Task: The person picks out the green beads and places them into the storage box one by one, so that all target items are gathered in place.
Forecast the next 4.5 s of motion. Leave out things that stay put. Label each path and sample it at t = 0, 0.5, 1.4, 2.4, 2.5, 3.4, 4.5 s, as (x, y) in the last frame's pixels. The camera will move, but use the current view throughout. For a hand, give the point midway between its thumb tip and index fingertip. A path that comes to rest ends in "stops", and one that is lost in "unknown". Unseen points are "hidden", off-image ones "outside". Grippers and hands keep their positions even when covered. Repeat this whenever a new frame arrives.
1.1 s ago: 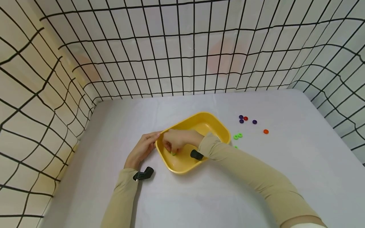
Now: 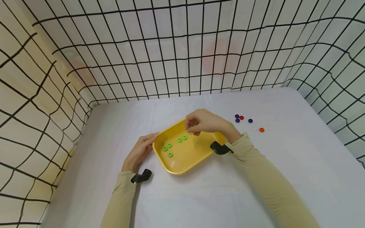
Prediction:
green ring bead: (236, 134) (236, 134) (237, 134) (200, 115) (187, 121) hidden (174, 150)
right hand: (190, 132) (235, 128) (239, 134) (202, 118) (191, 123) (177, 150) (219, 128)

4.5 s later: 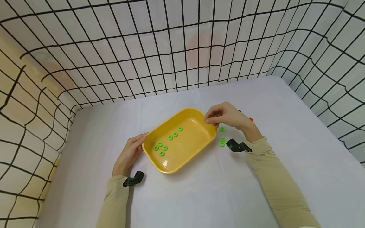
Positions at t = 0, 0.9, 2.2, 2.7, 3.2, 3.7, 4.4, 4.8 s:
green ring bead: (222, 129) (222, 129) (223, 125) (219, 111) (169, 134) (171, 146) stops
right hand: (208, 122) (224, 125) (225, 125) (220, 112) (171, 134) (173, 144) (170, 137) (210, 114)

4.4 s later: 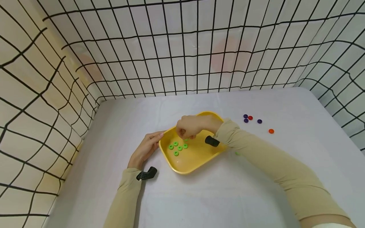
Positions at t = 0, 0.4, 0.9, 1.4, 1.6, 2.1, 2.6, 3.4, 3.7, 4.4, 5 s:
green ring bead: (240, 148) (240, 148) (240, 148) (240, 148) (240, 148) (240, 149) (240, 149) (240, 146) (242, 144) (214, 144) (191, 144)
right hand: (187, 138) (230, 120) (243, 135) (240, 143) (240, 145) (243, 148) (243, 147) (244, 145) (245, 142) (196, 137) (193, 141)

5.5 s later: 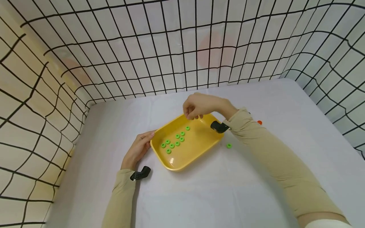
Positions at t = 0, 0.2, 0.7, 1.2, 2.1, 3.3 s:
green ring bead: (229, 146) (229, 146) (229, 146) (229, 146) (230, 146) (187, 132)
right hand: (192, 120) (212, 116) (233, 132) (233, 142) (233, 145) (190, 130)

